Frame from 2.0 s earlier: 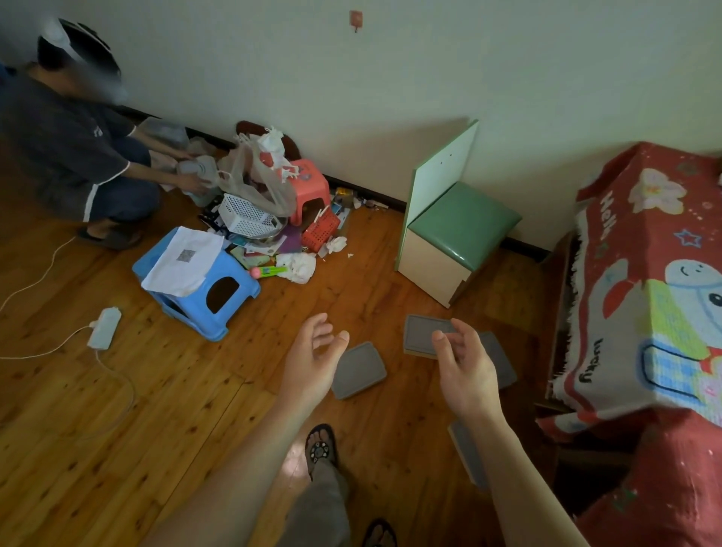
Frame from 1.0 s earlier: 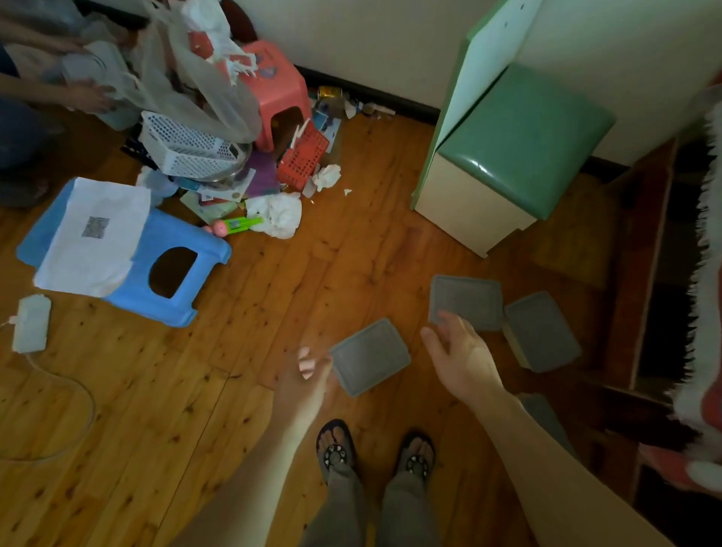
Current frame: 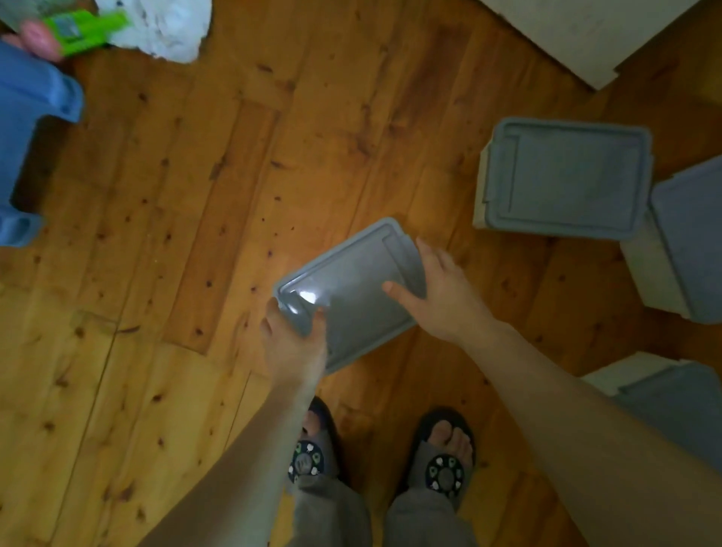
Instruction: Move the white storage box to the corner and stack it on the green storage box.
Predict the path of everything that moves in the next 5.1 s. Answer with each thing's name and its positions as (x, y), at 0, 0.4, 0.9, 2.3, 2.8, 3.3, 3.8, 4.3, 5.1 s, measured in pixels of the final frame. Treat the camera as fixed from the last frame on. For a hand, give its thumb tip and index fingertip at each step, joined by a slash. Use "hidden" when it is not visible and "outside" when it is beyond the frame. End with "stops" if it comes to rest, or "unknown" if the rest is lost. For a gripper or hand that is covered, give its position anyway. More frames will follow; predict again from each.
white storage box with gray lid: (350, 293) (349, 290) (376, 243) hidden hidden hidden hidden hidden hidden
left hand: (322, 303)/(272, 293) (312, 303)/(280, 284) (283, 247)/(223, 189) unknown
right hand: (385, 279)/(423, 235) (385, 275)/(421, 233) (469, 222)/(527, 137) unknown

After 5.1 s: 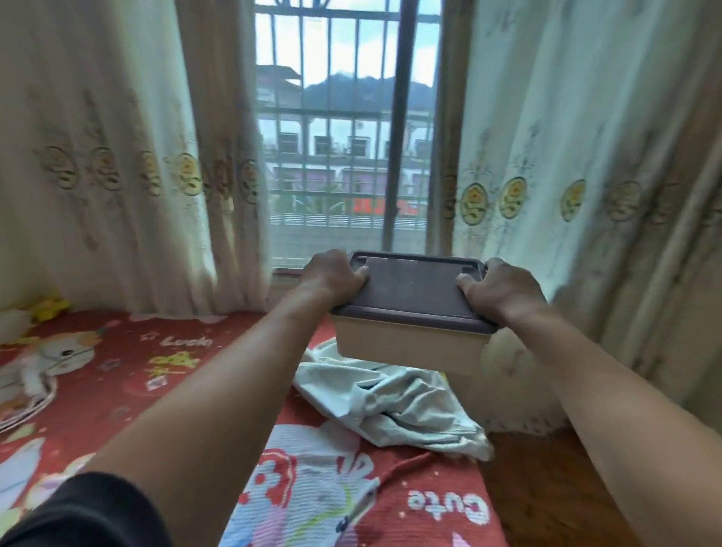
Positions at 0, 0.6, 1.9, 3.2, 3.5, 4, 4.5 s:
white storage box with gray lid: (414, 307) (592, 352) outside outside outside outside outside
left hand: (369, 266)/(350, 271) (546, 291)/(521, 292) outside outside outside outside outside
right hand: (463, 272)/(483, 272) (680, 335)/(721, 352) outside outside outside outside outside

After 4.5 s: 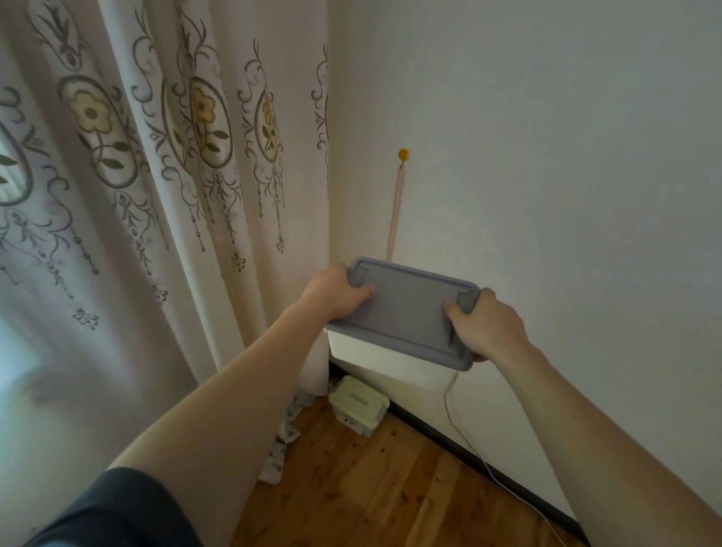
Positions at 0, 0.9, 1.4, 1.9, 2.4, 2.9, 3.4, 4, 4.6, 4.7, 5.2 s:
white storage box with gray lid: (404, 319) (383, 281) (381, 286) (369, 313) (367, 353) (361, 378) (360, 383) (359, 386) (358, 385) (359, 385) (358, 376)
left hand: (371, 284)/(348, 279) (361, 267)/(353, 261) (360, 276)/(356, 270) (350, 302)/(349, 296) (353, 342)/(351, 336) (348, 366)/(348, 359) (347, 372)/(347, 363) (347, 375)/(347, 366) (346, 376)/(345, 366) (346, 374)/(344, 366) (348, 352)/(344, 347)
right hand: (448, 301)/(471, 303) (413, 276)/(431, 280) (406, 286)/(422, 289) (392, 314)/(407, 316) (386, 354)/(399, 354) (379, 379)/(391, 380) (376, 385)/(390, 384) (375, 389)/(389, 387) (374, 390)/(386, 389) (375, 389)/(387, 391) (380, 363)/(389, 370)

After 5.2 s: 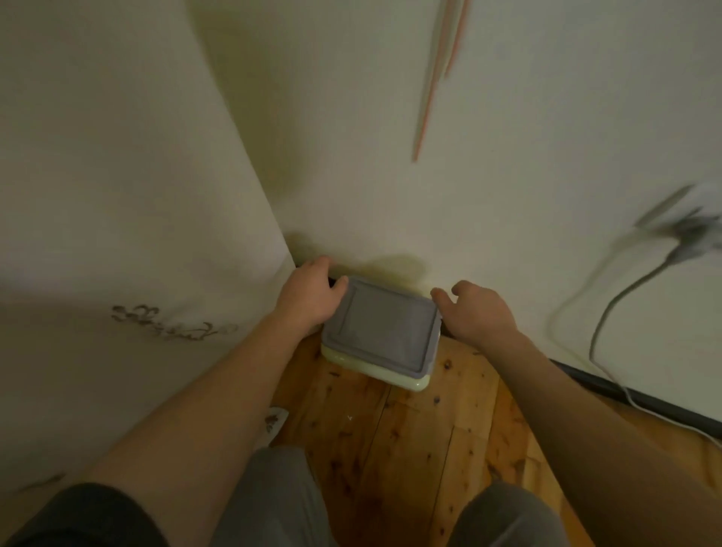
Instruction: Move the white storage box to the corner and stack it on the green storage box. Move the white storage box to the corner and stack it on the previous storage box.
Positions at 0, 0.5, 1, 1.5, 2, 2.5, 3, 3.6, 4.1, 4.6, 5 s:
left hand: (345, 274)/(330, 260) (343, 122)/(313, 116) unknown
right hand: (436, 286)/(456, 293) (538, 104)/(547, 132) unknown

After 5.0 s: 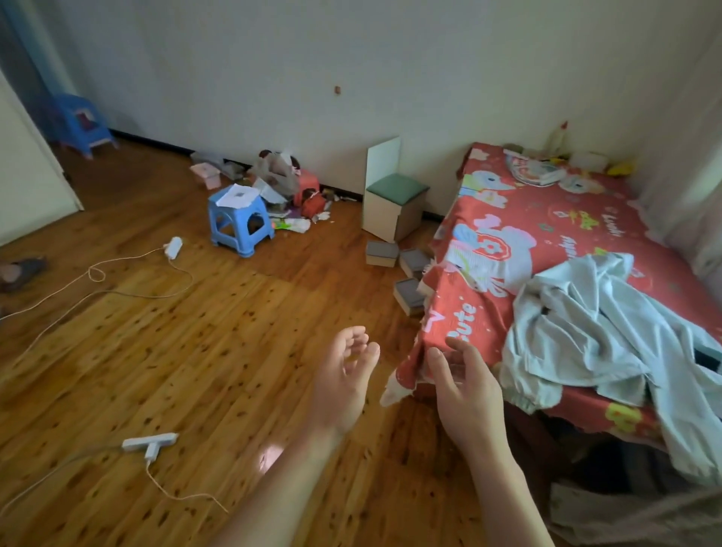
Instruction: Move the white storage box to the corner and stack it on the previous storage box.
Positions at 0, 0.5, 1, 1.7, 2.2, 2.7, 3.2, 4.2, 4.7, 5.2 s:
left hand: (375, 340)/(369, 327) (335, 289)/(332, 277) (347, 242)/(342, 235) (383, 190)/(378, 187) (363, 167)/(362, 168) (360, 155)/(360, 158) (383, 161)/(382, 162) (413, 170)/(411, 173) (409, 186)/(406, 190) (412, 209)/(407, 217)
right hand: (433, 350)/(442, 337) (391, 297)/(403, 289) (393, 245)/(401, 241) (422, 202)/(427, 203) (403, 180)/(408, 182) (399, 167)/(405, 171) (418, 165)/(423, 168) (438, 177)/(442, 182) (429, 196)/(434, 202) (426, 227)/(435, 232)

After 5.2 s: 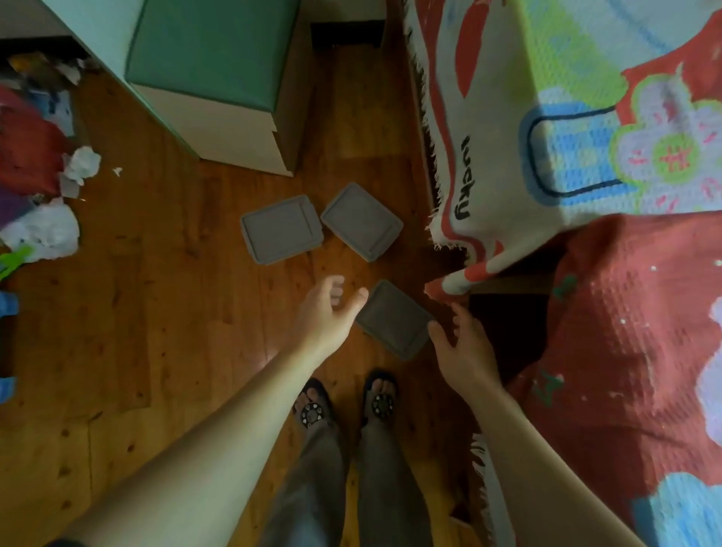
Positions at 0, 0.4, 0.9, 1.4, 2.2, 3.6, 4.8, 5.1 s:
white storage box with gray lid: (396, 319) (396, 319) (396, 319) (399, 320) (366, 305) (288, 63) hidden hidden
left hand: (364, 285)/(346, 275) (372, 300)/(349, 284) (385, 314)/(367, 284) (388, 318)/(373, 283) (347, 305)/(322, 268) outside unknown
right hand: (433, 318)/(454, 297) (415, 322)/(440, 308) (407, 328)/(442, 323) (400, 329)/(434, 325) (375, 307)/(413, 287) outside unknown

